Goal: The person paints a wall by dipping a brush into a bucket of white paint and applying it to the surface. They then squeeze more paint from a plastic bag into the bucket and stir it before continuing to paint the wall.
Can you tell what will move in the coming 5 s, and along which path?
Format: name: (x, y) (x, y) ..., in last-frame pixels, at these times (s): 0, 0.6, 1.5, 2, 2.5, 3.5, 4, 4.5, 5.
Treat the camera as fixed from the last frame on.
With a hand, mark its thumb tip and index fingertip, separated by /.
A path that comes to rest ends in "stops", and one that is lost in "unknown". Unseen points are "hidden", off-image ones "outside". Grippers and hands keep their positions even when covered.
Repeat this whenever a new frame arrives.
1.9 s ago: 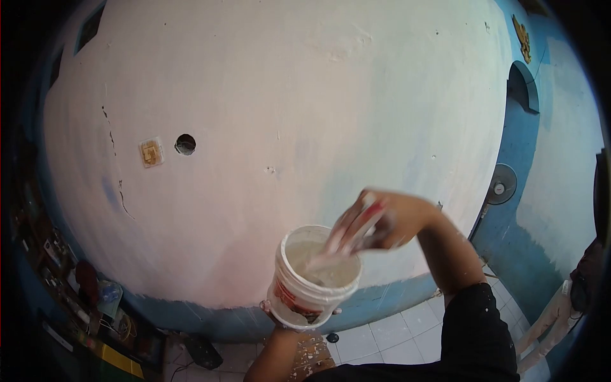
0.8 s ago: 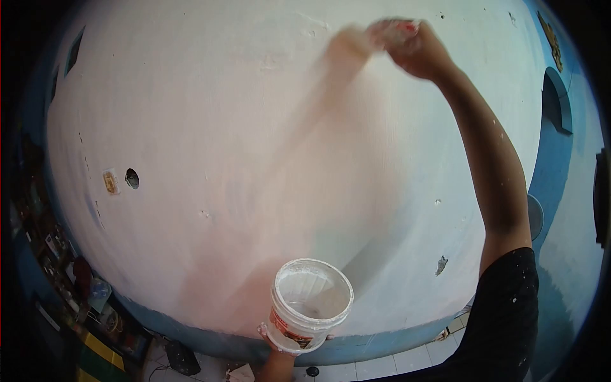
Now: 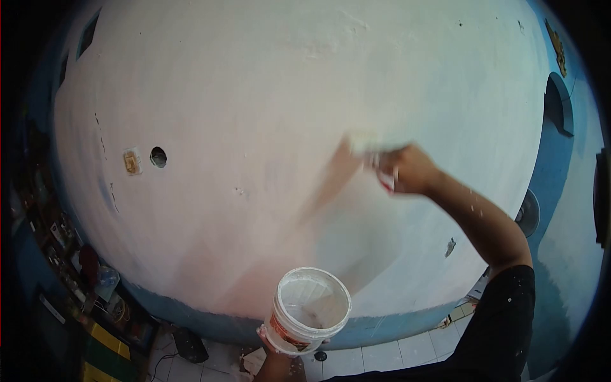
white paint bucket: (308, 310) (285, 361) (289, 376) (279, 362) (284, 358) stops
red-handled paintbrush: (370, 157) (292, 361) (306, 373) (293, 358) (296, 359) (282, 356) stops
plastic bag of white paint: hidden hidden (255, 361) (252, 366) (255, 364) (243, 357) outside (260, 380) (259, 377)
left hand: (268, 308)/(298, 293) (244, 355)/(264, 350) (254, 376)/(258, 377) (244, 362)/(242, 366) (247, 357)/(245, 359) (242, 351)/(243, 350) (266, 363)/(269, 367) (266, 377)/(272, 372) (264, 375)/(271, 371)
right hand: (388, 172)/(375, 164) (290, 369)/(290, 364) (299, 369)/(304, 367) (288, 357)/(293, 353) (291, 357)/(299, 350) (243, 362)/(244, 357) (271, 368)/(267, 369) (284, 366)/(276, 367) (284, 364)/(277, 364)

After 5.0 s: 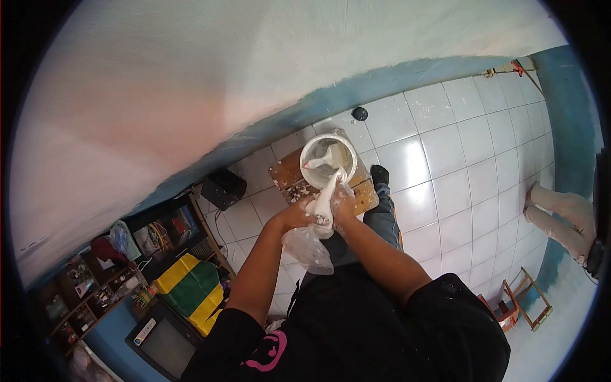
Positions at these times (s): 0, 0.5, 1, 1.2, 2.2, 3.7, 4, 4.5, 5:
plastic bag of white paint: (317, 223) (310, 214) (307, 207) (307, 205) (309, 209) (309, 218) (308, 225) (315, 217) (316, 218)
left hand: (324, 223)/(326, 201) (314, 209)/(319, 199) (314, 199)/(317, 191) (314, 195)/(318, 188) (314, 200)/(315, 188) (315, 219)/(321, 199) (317, 228)/(322, 203) (323, 227)/(326, 200) (322, 232)/(327, 206)
right hand: (339, 179)/(328, 182) (336, 176)/(323, 180) (339, 174)/(322, 174) (338, 174)/(320, 171) (339, 176)/(323, 175) (336, 171)/(324, 171) (331, 171)/(324, 174) (339, 168)/(329, 171) (339, 165)/(331, 167)

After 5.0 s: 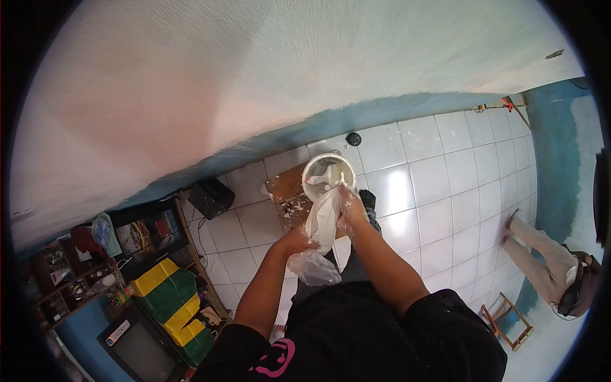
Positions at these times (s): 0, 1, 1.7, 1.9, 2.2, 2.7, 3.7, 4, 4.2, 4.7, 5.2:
white paint bucket: (328, 177) (328, 177) (328, 177) (328, 177) (328, 177) (328, 180) (385, 199) (396, 210) (408, 229) (436, 275) (495, 227)
red-handled paintbrush: (327, 177) (327, 177) (327, 177) (327, 177) (327, 177) (327, 177) (370, 192) (411, 208) (431, 227) (460, 277) (506, 222)
plastic bag of white paint: (322, 229) (322, 233) (304, 229) (301, 228) (302, 222) (295, 220) stops
left hand: (320, 246)/(325, 221) (313, 228)/(317, 222) (291, 230)/(298, 230) (287, 224)/(284, 222) (291, 206)/(288, 202) (313, 198)/(307, 191) (369, 214)/(360, 192) (380, 225)/(374, 199) (392, 249)/(388, 217) (415, 300)/(423, 274) (498, 229)/(499, 205)
right hand: (340, 184)/(332, 185) (342, 181)/(335, 181) (303, 218)/(304, 216) (299, 217)/(302, 215) (307, 218)/(309, 217) (328, 215)/(329, 210) (384, 209)/(385, 195) (421, 234)/(425, 217) (443, 261)/(445, 243) (470, 309)/(466, 303) (522, 242)/(519, 233)

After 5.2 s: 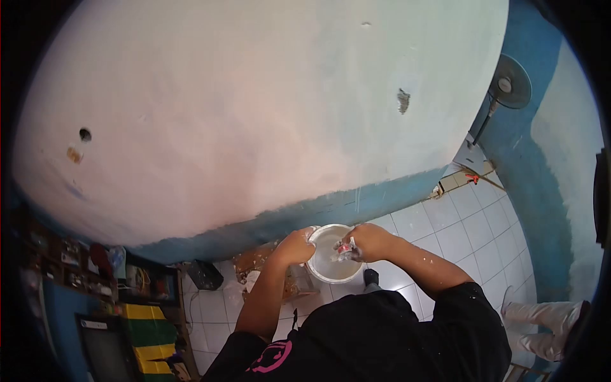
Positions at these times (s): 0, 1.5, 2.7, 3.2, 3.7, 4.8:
white paint bucket: (334, 254) (381, 182) (350, 187) (410, 166) (425, 162) (423, 155)
red-handled paintbrush: (343, 248) (383, 185) (359, 190) (422, 176) (438, 168) (440, 152)
left hand: (311, 244)/(318, 233) (363, 165)/(368, 160) (333, 178)/(339, 170) (393, 162)/(392, 150) (411, 159)/(407, 149) (410, 155)/(403, 147)
right hand: (352, 257)/(344, 249) (394, 187)/(387, 180) (362, 188)/(363, 184) (442, 162)/(433, 166) (463, 160)/(448, 162) (463, 148)/(452, 148)

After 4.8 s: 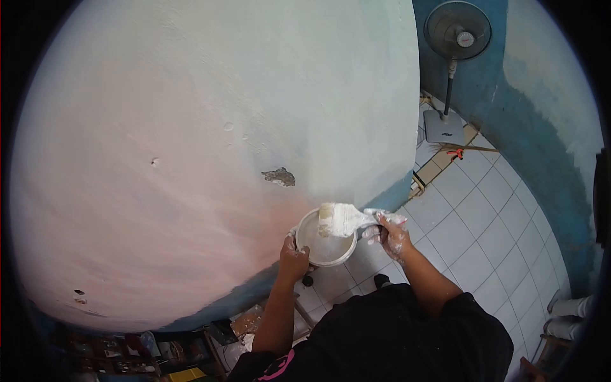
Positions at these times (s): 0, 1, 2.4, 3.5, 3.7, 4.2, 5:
white paint bucket: (326, 237) (353, 215) (337, 263) (369, 221) (375, 206) (379, 196) (380, 192)
red-handled paintbrush: (353, 220) (383, 209) (348, 264) (393, 206) (404, 190) (406, 186) (408, 179)
left hand: (306, 247)/(300, 233) (328, 222)/(323, 198) (318, 273)/(313, 253) (359, 236)/(351, 226) (367, 220)/(359, 211) (370, 207)/(364, 200) (368, 201)/(363, 195)
right hand: (379, 213)/(367, 213) (396, 223)/(390, 211) (358, 276)/(356, 267) (407, 205)/(404, 206) (419, 188)/(415, 188) (424, 184)/(420, 185) (421, 180)/(418, 180)

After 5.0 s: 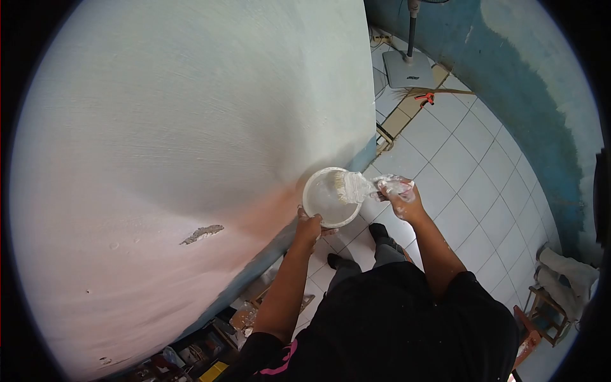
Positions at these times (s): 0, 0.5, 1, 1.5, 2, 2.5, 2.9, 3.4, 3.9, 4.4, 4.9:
white paint bucket: (331, 198) (335, 196) (340, 191) (335, 204) (327, 226) (325, 228) (316, 240) (300, 252) (279, 270) (267, 297) (261, 297)
red-handled paintbrush: (364, 187) (359, 192) (368, 181) (372, 88) (383, 156) (356, 80) (363, 97) (346, 93) (114, 36) (193, 223) (282, 222)
left hand: (318, 215)/(311, 204) (322, 213)/(313, 201) (326, 207)/(318, 196) (323, 222)/(312, 210) (316, 244)/(305, 231) (315, 248)/(305, 234) (306, 257)/(299, 246) (287, 268)/(280, 253) (269, 287)/(259, 271) (260, 311)/(251, 296) (254, 312)/(245, 297)
right hand: (381, 189)/(378, 185) (378, 204)/(367, 195) (388, 181)/(381, 176) (409, 101)/(402, 94) (391, 154)/(388, 148) (394, 114)/(388, 106) (384, 102)/(379, 98) (388, 110)/(383, 96) (206, 79)/(210, 20) (226, 262)/(225, 230) (303, 222)/(302, 212)

